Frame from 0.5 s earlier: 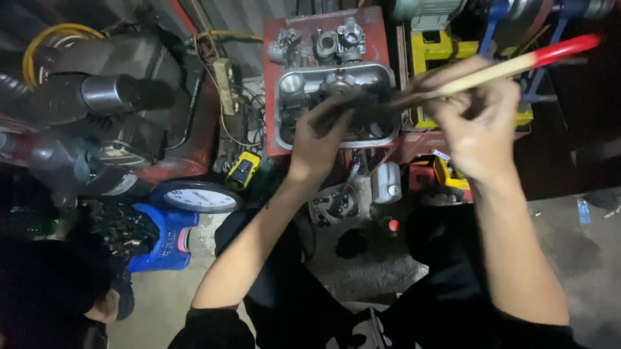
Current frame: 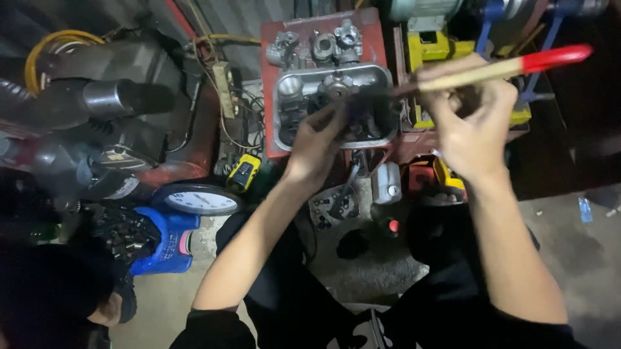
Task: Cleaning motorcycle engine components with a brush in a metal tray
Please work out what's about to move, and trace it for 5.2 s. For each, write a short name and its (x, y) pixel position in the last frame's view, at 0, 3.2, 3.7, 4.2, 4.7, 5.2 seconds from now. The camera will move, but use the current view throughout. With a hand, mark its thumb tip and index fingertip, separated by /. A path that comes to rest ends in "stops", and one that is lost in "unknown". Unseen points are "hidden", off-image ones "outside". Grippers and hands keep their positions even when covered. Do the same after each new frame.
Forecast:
wooden paintbrush with red tip: (468, 78) hidden hidden (449, 87) (445, 77) (448, 82)
left hand: (342, 111)/(354, 103) (336, 214)/(332, 216) (353, 189)/(350, 190) (325, 128)/(352, 118) (330, 135)/(347, 133) (349, 121)/(349, 105)
right hand: (427, 85)/(420, 77) (464, 138)/(434, 102) unknown

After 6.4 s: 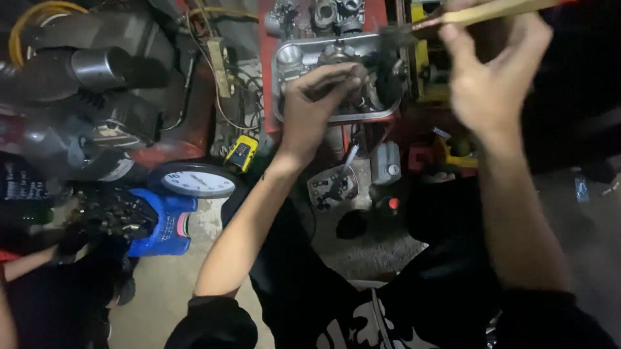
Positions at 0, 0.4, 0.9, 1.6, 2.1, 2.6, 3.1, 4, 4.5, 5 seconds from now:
wooden paintbrush with red tip: (485, 13) (469, 51) (471, 81) (474, 124) (470, 134) (481, 100) (479, 50) (438, 83) (435, 85) (431, 85)
small metal bushing: (355, 76) (341, 111) (363, 143) (371, 180) (380, 181) (377, 147) (365, 112) (352, 140) stops
left hand: (356, 84)/(359, 67) (342, 120)/(356, 105) (356, 154)/(371, 141) (358, 178)/(374, 183) (365, 167)/(374, 182) (353, 122)/(370, 129) (352, 111)/(362, 120) (342, 136)/(350, 138) (342, 141)/(349, 147) (340, 140)/(351, 144)
right hand: (442, 29)/(468, 11) (429, 57)/(442, 42) unknown

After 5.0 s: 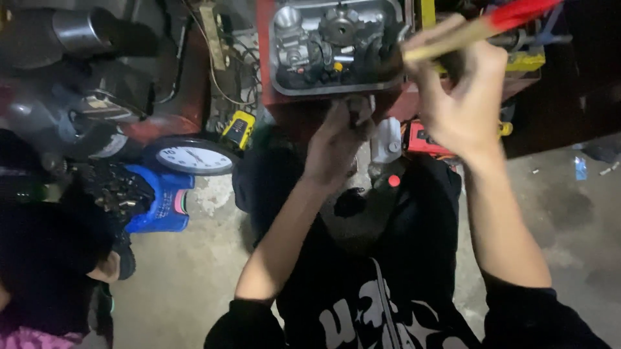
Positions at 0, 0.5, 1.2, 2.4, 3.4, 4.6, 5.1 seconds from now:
wooden paintbrush with red tip: (448, 42) (432, 44) (433, 40) (430, 42) (429, 102) (485, 98) (511, 63)
left hand: (345, 106)/(356, 111) (346, 105)/(357, 115) (342, 110)/(355, 91) (342, 106)/(350, 96) (346, 156)/(342, 158) unknown
right hand: (409, 60)/(405, 56) (413, 56)/(405, 47) (407, 51)/(398, 54) (418, 50)/(413, 46) (413, 106)/(433, 115) (475, 104)/(459, 91) (499, 72)/(529, 78)

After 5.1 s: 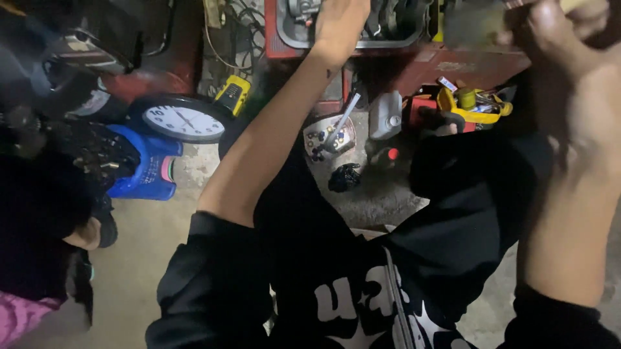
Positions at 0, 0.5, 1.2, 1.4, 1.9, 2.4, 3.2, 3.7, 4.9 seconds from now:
wooden paintbrush with red tip: (553, 8) outside outside outside outside outside outside hidden (504, 28)
short shiny metal pin: hidden (355, 15) (383, 10) (386, 16) (385, 21) (393, 26) (395, 23) (407, 54) (375, 73)
left hand: (349, 13)/(357, 15) (356, 26)/(360, 8) (372, 21)/(380, 4) (370, 14)/(383, 9) (372, 20)/(382, 13) (395, 33)/outside (410, 22)/outside (408, 69)/(379, 12) (367, 68)/(373, 63)

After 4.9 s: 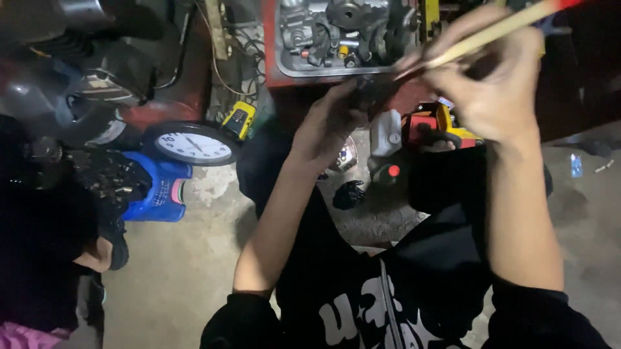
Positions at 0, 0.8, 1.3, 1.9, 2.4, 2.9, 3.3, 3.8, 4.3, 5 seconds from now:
wooden paintbrush with red tip: (466, 47) (444, 51) (455, 44) (427, 51) (456, 32) (455, 37) (470, 24) (459, 35) (505, 71) (512, 22)
short shiny metal pin: (359, 91) (363, 92) (353, 103) (353, 116) hidden hidden hidden hidden hidden hidden
left hand: (351, 87)/(357, 82) (348, 91)/(359, 88) (341, 104)/(351, 98) (346, 119)/(347, 114) (332, 148)/(320, 151) (332, 143)/(328, 147) (357, 86)/(352, 83) (329, 52)/(333, 44) (331, 45)/(340, 47) (359, 56)/(357, 44)
right hand: (417, 52)/(442, 39) (404, 57)/(413, 48) (420, 62)/(450, 36) (396, 64)/(405, 56) (415, 43)/(420, 40) (422, 49)/(429, 48) (432, 37)/(443, 24) (425, 48)/(442, 32) (444, 79)/(469, 67) (458, 31)/(476, 26)

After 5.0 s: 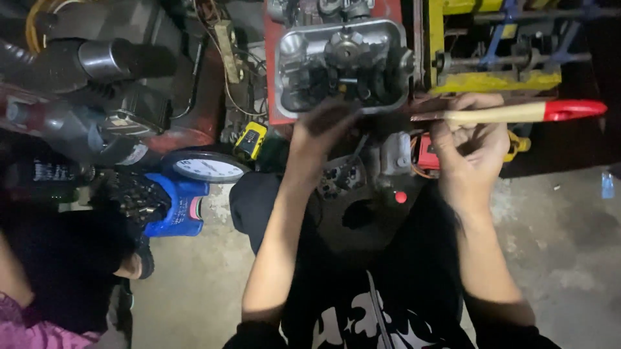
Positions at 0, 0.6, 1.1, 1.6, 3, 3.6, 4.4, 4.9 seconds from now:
wooden paintbrush with red tip: (490, 114) (439, 88) (412, 85) (413, 90) (416, 87) (449, 83) (472, 100) (453, 100)
small metal coil spring: (344, 110) (357, 142) (339, 140) (340, 146) (357, 138) (355, 128) (347, 144) (353, 135)
left hand: (347, 121)/(347, 105) (349, 136)/(360, 120) (334, 134)/(336, 132) (337, 134)/(339, 130) (348, 133)/(361, 136) (346, 132)/(355, 130) (350, 144)/(347, 137) (343, 138)/(350, 127)
right hand: (437, 118)/(454, 113) (394, 102)/(407, 88) (363, 104)/(371, 91) (373, 108)/(375, 101) (387, 105)/(392, 91) (407, 94)/(414, 86) (420, 108)/(434, 100) (413, 102)/(417, 100)

